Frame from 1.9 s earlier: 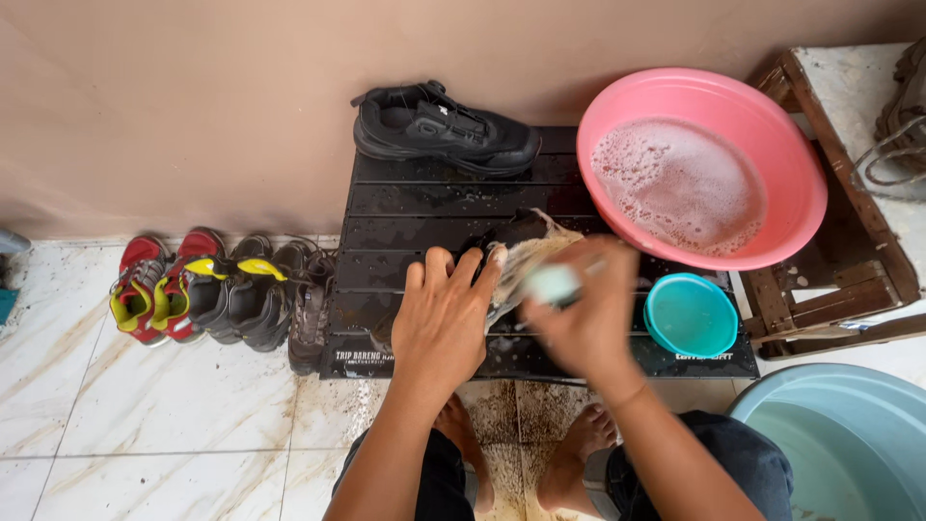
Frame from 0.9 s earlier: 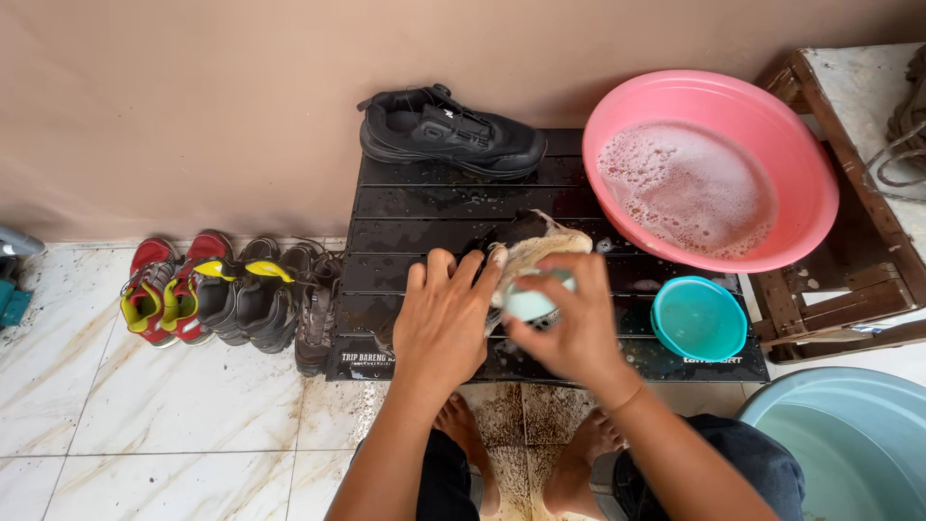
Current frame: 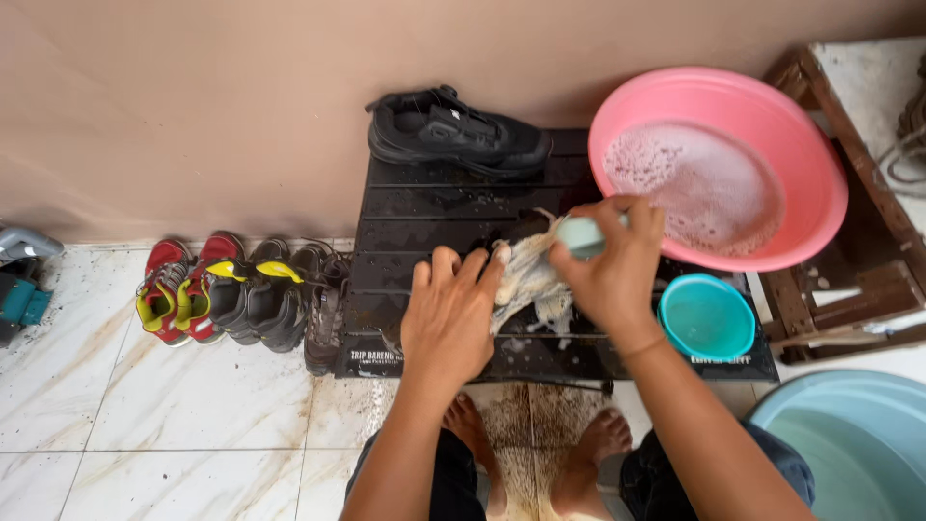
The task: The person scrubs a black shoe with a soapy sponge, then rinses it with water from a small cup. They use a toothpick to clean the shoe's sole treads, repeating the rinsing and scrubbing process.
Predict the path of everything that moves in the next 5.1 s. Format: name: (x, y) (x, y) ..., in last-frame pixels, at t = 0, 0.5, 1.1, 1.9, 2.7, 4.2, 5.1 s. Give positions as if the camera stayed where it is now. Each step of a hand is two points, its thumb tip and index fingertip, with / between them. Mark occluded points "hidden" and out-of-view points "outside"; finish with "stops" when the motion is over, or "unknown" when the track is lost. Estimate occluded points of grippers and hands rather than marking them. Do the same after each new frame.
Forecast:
black shoe with treaded sole: (495, 279) (489, 285) (488, 274) (486, 277) (489, 292) (469, 304) (464, 299)
mint green scrub brush: (583, 236) (581, 240) (533, 291) (550, 266) (681, 277) (602, 304) (616, 285)
left hand: (477, 324)/(500, 259) (474, 310)/(495, 255) (473, 313)/(492, 251) (476, 316)/(488, 250) (542, 323)/(567, 246) (532, 315)/(561, 237) (536, 316)/(556, 239)
right hand: (558, 248)/(576, 219) (556, 249)/(571, 226) (507, 306)/(514, 279) (525, 277)/(539, 251) (697, 271)/(694, 268) (574, 317)/(597, 290) (593, 298)/(621, 274)

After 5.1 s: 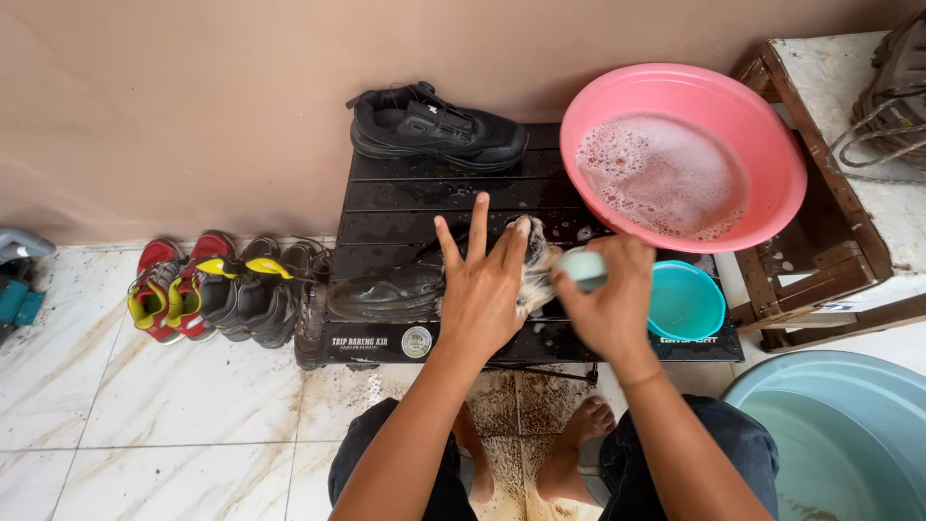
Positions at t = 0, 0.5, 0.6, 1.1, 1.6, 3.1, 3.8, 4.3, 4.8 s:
black shoe with treaded sole: (437, 282) (436, 285) (433, 283) (446, 275) (440, 271) (455, 272) (454, 275) (441, 273) (436, 272)
mint green scrub brush: (583, 268) (561, 278) (560, 276) (558, 247) (515, 251) (667, 248) (595, 260) (490, 267) (522, 248)
left hand: (507, 298)/(523, 222) (525, 296)/(523, 221) (517, 298)/(520, 217) (421, 306)/(459, 232) (415, 307)/(453, 230) (436, 312)/(462, 237) (452, 304)/(473, 237) (440, 304)/(462, 232) (407, 294)/(435, 242)
right hand: (562, 280)/(587, 257) (536, 288)/(559, 261) (534, 290)/(556, 262) (534, 249)/(557, 232) (490, 262)/(507, 234) (632, 257)/(671, 234) (560, 278)/(590, 256) (465, 282)/(498, 233) (498, 255)/(514, 239)

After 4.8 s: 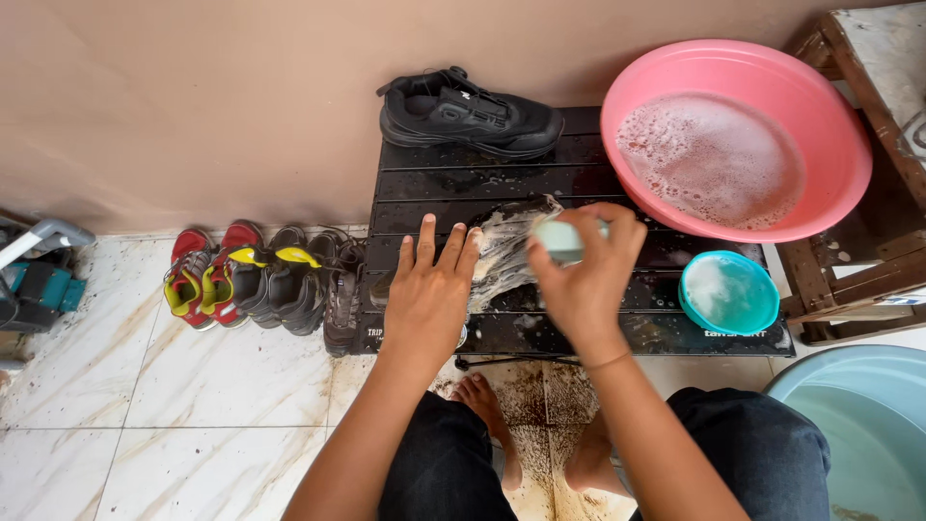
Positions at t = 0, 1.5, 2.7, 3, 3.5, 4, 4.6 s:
black shoe with treaded sole: (475, 263) (492, 252) (482, 257) (486, 258) (482, 258) (489, 256) (474, 263)
mint green scrub brush: (564, 239) (517, 289) (544, 268) (527, 282) (553, 264) (689, 250) (676, 251)
left hand: (446, 286)/(473, 234) (445, 294)/(471, 246) (450, 291)/(473, 244) (453, 290)/(475, 243) (447, 292)/(473, 243) (455, 307)/(475, 231) (534, 304)/(550, 239)
right hand: (539, 246)/(557, 230) (492, 298)/(501, 287) (523, 268)/(551, 255) (508, 285)/(519, 274) (530, 274)/(553, 250) (710, 238)/(705, 241) (712, 237)/(694, 238)

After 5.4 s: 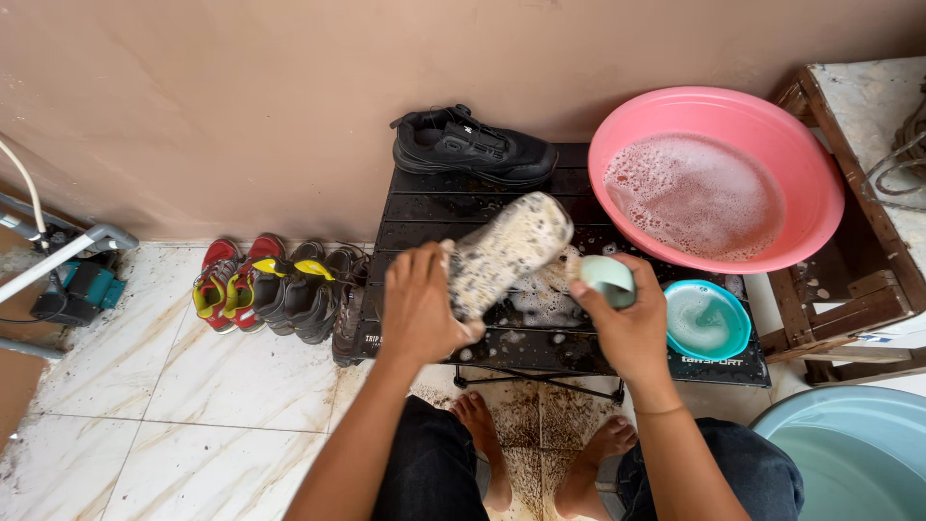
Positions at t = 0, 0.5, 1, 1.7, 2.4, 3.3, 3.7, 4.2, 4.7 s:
black shoe with treaded sole: (480, 269) (499, 283) (503, 284) (499, 292) (500, 292) (488, 272) stops
mint green scrub brush: (603, 278) (514, 286) (520, 294) (514, 278) (558, 270) (562, 297) stops
small teal cup: (705, 320) (705, 320) (705, 320) (705, 320) (705, 320) (695, 311) (620, 241) (618, 223) (611, 211)
left hand: (476, 333)/(447, 257) (508, 344)/(482, 270) (510, 346)/(487, 271) (507, 347)/(485, 272) (509, 342)/(475, 251) (499, 326)/(489, 254) (510, 303)/(502, 244) (510, 304)/(480, 245) (507, 305)/(478, 245)
right hand: (577, 286)/(605, 262) (500, 301)/(496, 279) (506, 314)/(500, 287) (501, 287)/(503, 264) (547, 280)/(562, 262) (656, 343)/(718, 254) (615, 287)/(619, 191) (594, 264)/(615, 175) (591, 252)/(605, 169)

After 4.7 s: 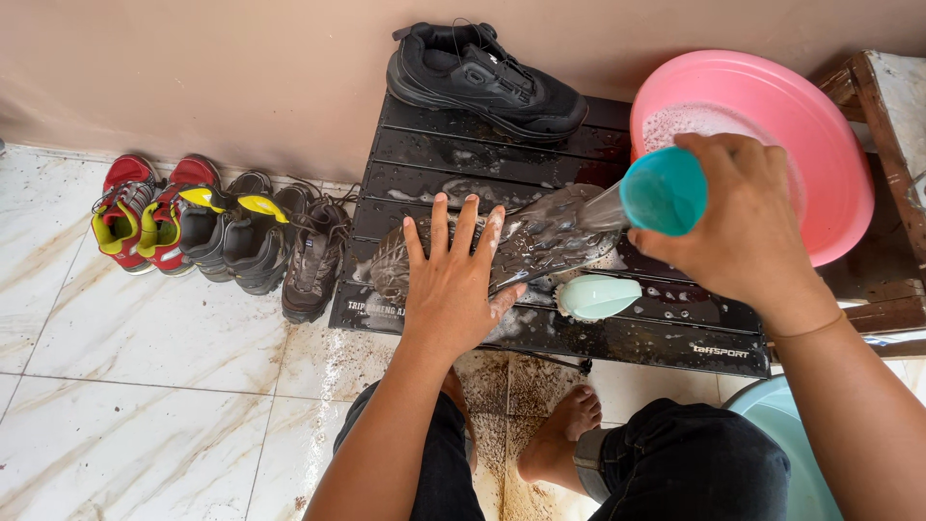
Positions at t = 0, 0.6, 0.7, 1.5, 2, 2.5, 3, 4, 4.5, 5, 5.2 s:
black shoe with treaded sole: (499, 246) (501, 261) (503, 267) (490, 241) (483, 229) (486, 237) (510, 266) stops
small teal cup: (666, 191) (695, 322) (694, 300) stops
thin toothpick: hidden hidden hidden hidden hidden hidden (574, 269) (618, 239) (629, 249) (641, 260) (646, 265)
left hand: (524, 284)/(498, 209) (498, 322)/(502, 231) (494, 329)/(504, 238) (491, 295)/(473, 210) (485, 289)/(466, 204) (490, 297)/(475, 216) (516, 336)/(519, 251) (515, 334)/(523, 243) stops
right hand: (638, 236)/(675, 139) (670, 365)/(698, 290) (660, 349)/(700, 282) (593, 292)/(603, 241) (587, 210)/(586, 199) (598, 230)/(603, 205) (587, 274)/(590, 273) (606, 244)/(607, 230) (705, 265)/(702, 276) (695, 311)/(677, 321) (649, 272)/(635, 251)

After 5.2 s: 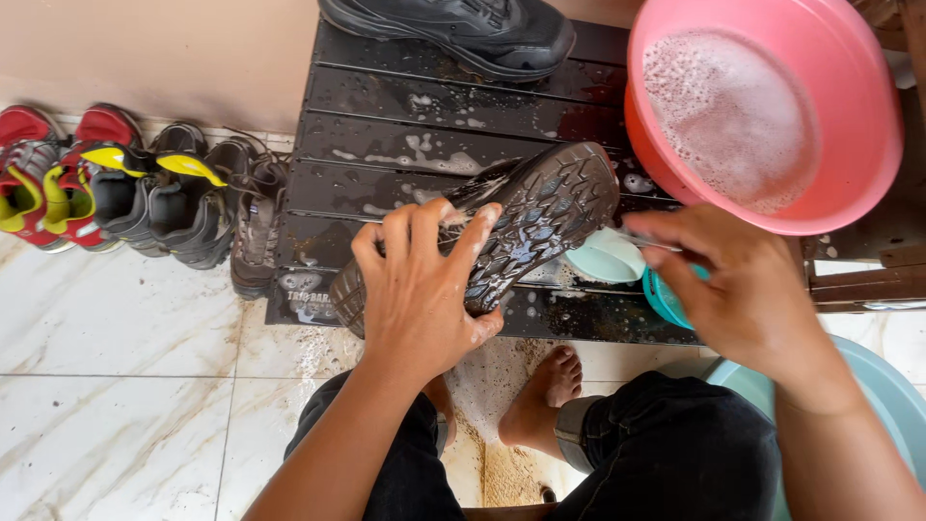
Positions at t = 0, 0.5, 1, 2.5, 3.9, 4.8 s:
thin toothpick: (644, 240) (591, 193) (597, 192) hidden (603, 161) (629, 152)
right hand: (648, 249)/(630, 223) (585, 195)/(574, 195) (595, 190)/(586, 192) (560, 199)/(553, 204) (596, 155)/(594, 146) (632, 149)/(629, 136)

